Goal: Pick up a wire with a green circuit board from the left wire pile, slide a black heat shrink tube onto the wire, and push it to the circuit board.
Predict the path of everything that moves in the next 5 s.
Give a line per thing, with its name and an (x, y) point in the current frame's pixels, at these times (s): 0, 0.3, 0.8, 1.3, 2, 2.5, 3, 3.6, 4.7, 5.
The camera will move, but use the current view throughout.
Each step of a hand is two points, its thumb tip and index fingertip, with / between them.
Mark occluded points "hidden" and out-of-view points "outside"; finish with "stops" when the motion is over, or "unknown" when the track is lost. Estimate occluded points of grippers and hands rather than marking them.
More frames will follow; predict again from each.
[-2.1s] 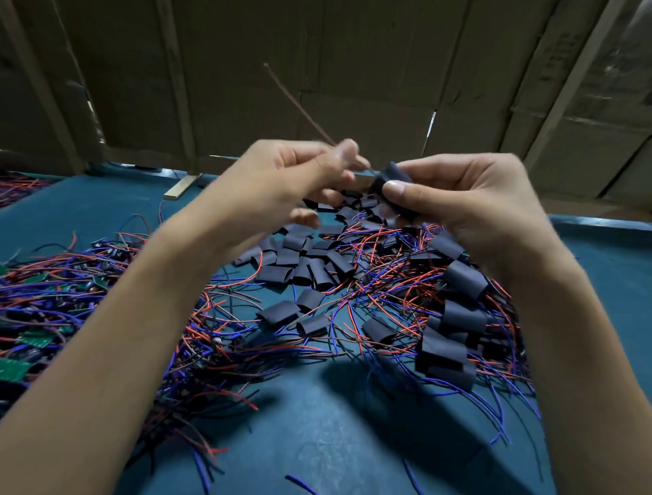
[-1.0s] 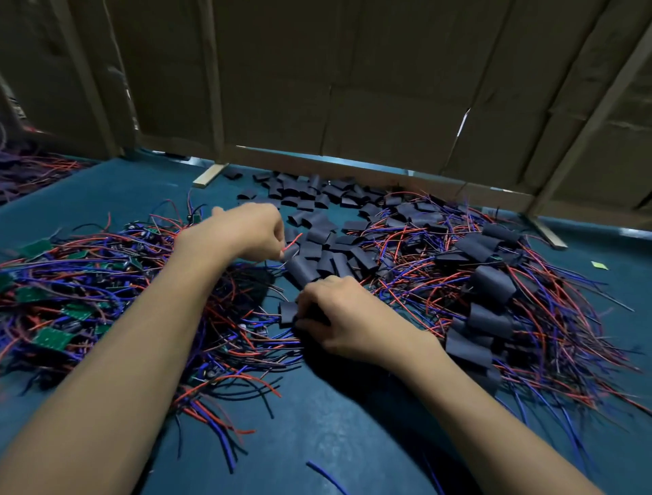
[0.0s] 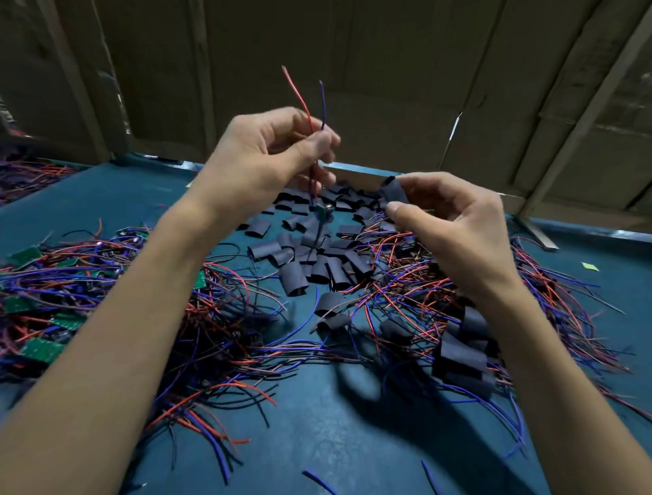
black heat shrink tube: (394, 193) (395, 181) (436, 172) (435, 173) (449, 162) (439, 163) (414, 197) (386, 234) (442, 190) (430, 212)
wire with green circuit board: (320, 209) (310, 211) (320, 243) (337, 246) (328, 256) (338, 240) (334, 243) (352, 233) (402, 191) (390, 208)
left hand: (322, 144)/(330, 149) (334, 122)/(357, 128) (360, 160)/(377, 158) (368, 148)/(371, 143) (379, 154)/(373, 160) (369, 145)/(373, 142) (358, 121)/(369, 123) (328, 116)/(360, 115) (395, 199)/(403, 180) (346, 112)/(363, 136)
right hand: (391, 206)/(394, 184) (394, 199)/(394, 171) (432, 191)/(433, 159) (431, 190)/(431, 162) (448, 179)/(451, 150) (438, 181)/(441, 156) (415, 216)/(410, 190) (395, 236)/(350, 234) (447, 179)/(378, 184) (436, 214)/(384, 215)

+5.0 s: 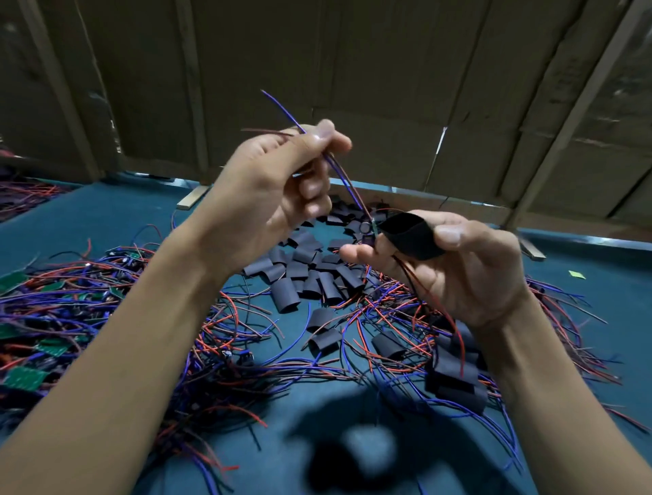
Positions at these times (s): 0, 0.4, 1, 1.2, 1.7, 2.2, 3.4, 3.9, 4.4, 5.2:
black heat shrink tube: (412, 235) (360, 274) (450, 194) (440, 196) (422, 201) (445, 188) (394, 213) (384, 215) (382, 224) (473, 275)
wire with green circuit board: (375, 229) (322, 243) (321, 254) (318, 256) (344, 220) (336, 236) (365, 208) (358, 209) (371, 221) (473, 275)
left hand: (330, 136)/(347, 159) (303, 119)/(336, 133) (377, 173)/(390, 172) (382, 189)/(393, 184) (386, 202)/(394, 187) (357, 252)/(356, 254) (357, 216)/(363, 209) (353, 213)/(364, 187) (351, 218)/(400, 157) (245, 303)/(246, 297)
right hand: (418, 235)/(369, 236) (372, 290)/(346, 272) (460, 204)/(443, 182) (453, 206)/(434, 181) (426, 215)/(415, 194) (445, 191)/(441, 182) (387, 238)/(396, 187) (380, 236)/(388, 183) (373, 237)/(376, 204) (331, 332)/(322, 315)

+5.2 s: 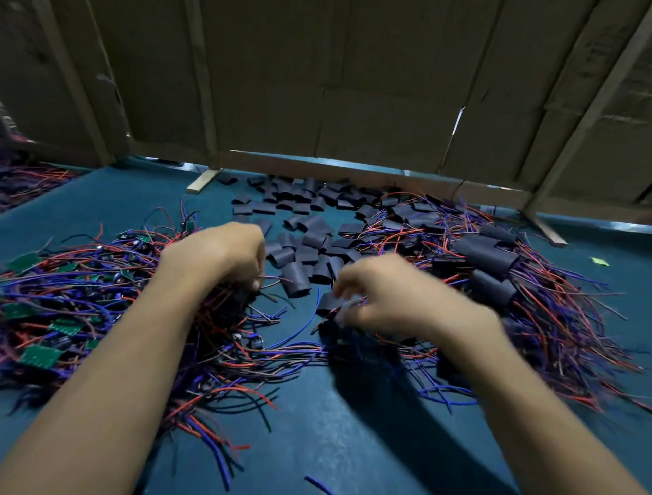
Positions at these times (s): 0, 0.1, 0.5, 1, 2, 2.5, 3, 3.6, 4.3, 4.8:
black heat shrink tube: (333, 331) (328, 330) (338, 340) (400, 228) (456, 203) (436, 216) (430, 220) (414, 221) (454, 189) (443, 204)
wire with green circuit board: hidden (259, 284) (308, 226) (336, 199) (355, 189) (377, 193) (383, 193) (376, 212) (381, 212) (382, 193)
left hand: (255, 286)/(255, 281) (264, 282)/(263, 278) (341, 179)/(346, 181) (326, 96)/(339, 103) (390, 181)/(390, 179) (387, 176)/(382, 175) (389, 176)/(383, 174) (403, 232)/(395, 197) (383, 239)/(387, 235) (378, 203)/(383, 210)
right hand: (341, 316)/(332, 299) (329, 333)/(315, 312) (334, 350)/(322, 334) (400, 225)/(394, 213) (415, 226)/(409, 181) (391, 227)/(389, 197) (385, 230)/(385, 199) (403, 222)/(399, 227) (437, 174)/(421, 193) (399, 231)/(413, 181)

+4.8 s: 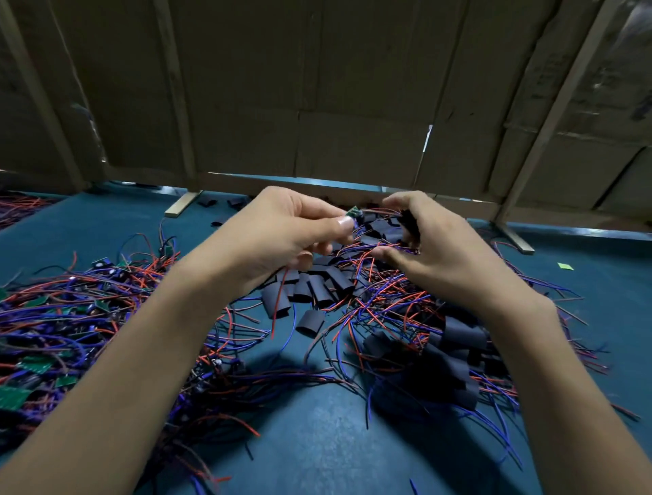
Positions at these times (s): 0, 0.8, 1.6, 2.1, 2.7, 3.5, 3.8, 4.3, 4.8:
black heat shrink tube: (409, 225) (383, 229) (373, 229) (385, 227) hidden hidden hidden hidden hidden
wire with green circuit board: (354, 214) (366, 226) (362, 226) (371, 224) hidden hidden hidden hidden hidden
black heat shrink tube: hidden hidden hidden hidden hidden (410, 213) (423, 207) (416, 209) (384, 234)
wire with green circuit board: hidden hidden hidden hidden hidden hidden hidden (255, 310) (296, 250)
left hand: (350, 225)/(355, 231) (355, 222)/(366, 251) (367, 214)/(352, 224) (366, 216)/(356, 217) (327, 260)/(309, 244) (295, 339)/(269, 333) (291, 338)/(267, 329) (312, 260)/(296, 279) (311, 173)/(314, 180)
right hand: (372, 250)/(384, 201) (348, 263)/(365, 156) (337, 254)/(354, 155) (366, 238)/(351, 184) (342, 268)/(343, 211) (369, 201)/(381, 208) (390, 203)/(393, 203) (378, 198)/(386, 207) (329, 242)/(329, 242)

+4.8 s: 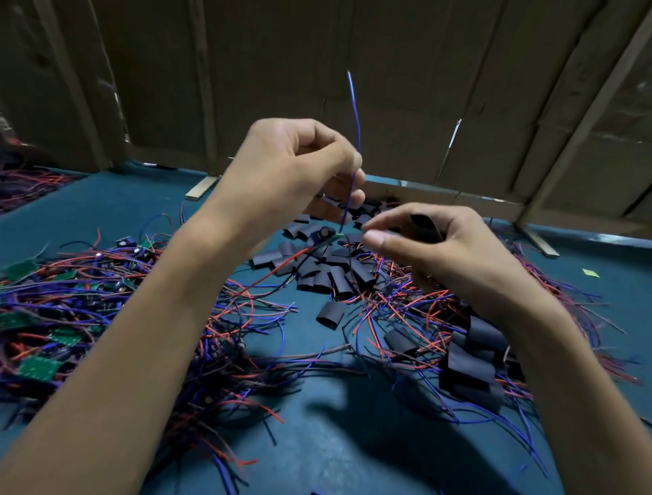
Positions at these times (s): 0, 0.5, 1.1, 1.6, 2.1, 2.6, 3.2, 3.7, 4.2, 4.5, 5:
black heat shrink tube: (426, 227) (426, 226) (471, 232) (454, 201) (434, 214) (447, 221) (415, 259) (469, 231) (454, 232) (416, 249) (417, 239)
wire with green circuit board: (332, 239) (369, 243) (450, 192) (362, 278) (372, 286) (392, 234) (391, 262) (346, 224) (373, 213) (402, 243) (411, 237)
left hand: (353, 159)/(356, 167) (391, 168)/(387, 196) (336, 157)/(346, 160) (361, 163)/(364, 174) (397, 176)/(405, 189) (411, 226)/(440, 201) (408, 250)/(402, 187) (365, 241)/(363, 230) (378, 194)/(399, 207) (394, 238)/(416, 217) (403, 239)/(406, 229)
right hand: (367, 232)/(365, 232) (371, 226)/(371, 243) (462, 171)/(473, 209) (408, 188)/(391, 190) (382, 202)/(395, 246) (405, 230)/(425, 241) (390, 255)/(400, 275) (426, 213)/(437, 264) (400, 259)/(451, 253) (377, 259)/(412, 254) (362, 264)/(403, 260)

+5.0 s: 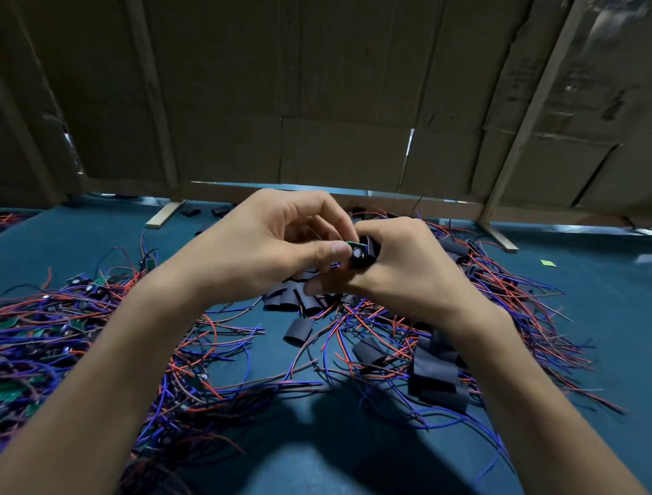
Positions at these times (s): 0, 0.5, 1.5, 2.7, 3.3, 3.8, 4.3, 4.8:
black heat shrink tube: (365, 252) (441, 214) hidden hidden hidden hidden hidden hidden
wire with green circuit board: (357, 251) (434, 212) hidden hidden hidden hidden hidden hidden
black heat shrink tube: hidden hidden (322, 272) (368, 233) (338, 261) (371, 276) (348, 281) (321, 288)
wire with green circuit board: hidden hidden hidden (237, 288) (299, 259) (275, 234) (230, 192) (264, 216)
left hand: (346, 254)/(350, 244) (306, 240)/(296, 237) (311, 254)/(300, 269) (276, 243)/(280, 239) (346, 227)/(325, 164) (291, 253)/(285, 253) (232, 135)/(269, 166) (241, 156)/(291, 176)
right hand: (314, 282)/(353, 273) (382, 207)/(438, 236) (299, 280)/(302, 253) (349, 220)/(342, 202) (301, 256)/(301, 280) (327, 235)/(322, 257) (337, 307)/(405, 330) (273, 325)/(304, 324)

